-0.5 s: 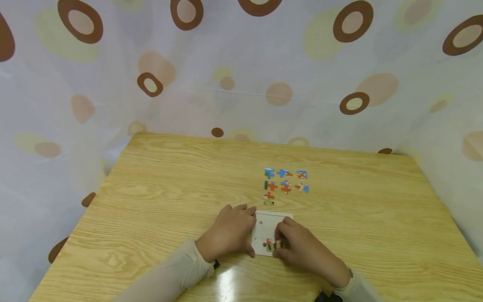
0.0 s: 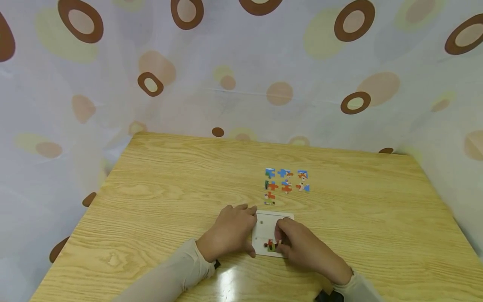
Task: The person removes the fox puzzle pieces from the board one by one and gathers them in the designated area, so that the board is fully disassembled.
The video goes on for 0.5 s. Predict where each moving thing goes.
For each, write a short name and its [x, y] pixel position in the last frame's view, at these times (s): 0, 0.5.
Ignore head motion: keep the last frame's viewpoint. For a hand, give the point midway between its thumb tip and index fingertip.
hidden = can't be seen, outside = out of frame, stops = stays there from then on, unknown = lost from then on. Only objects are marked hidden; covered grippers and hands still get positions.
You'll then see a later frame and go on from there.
green puzzle piece with orange fox legs: [272, 245] [279, 223]
right hand: [282, 240] [288, 219]

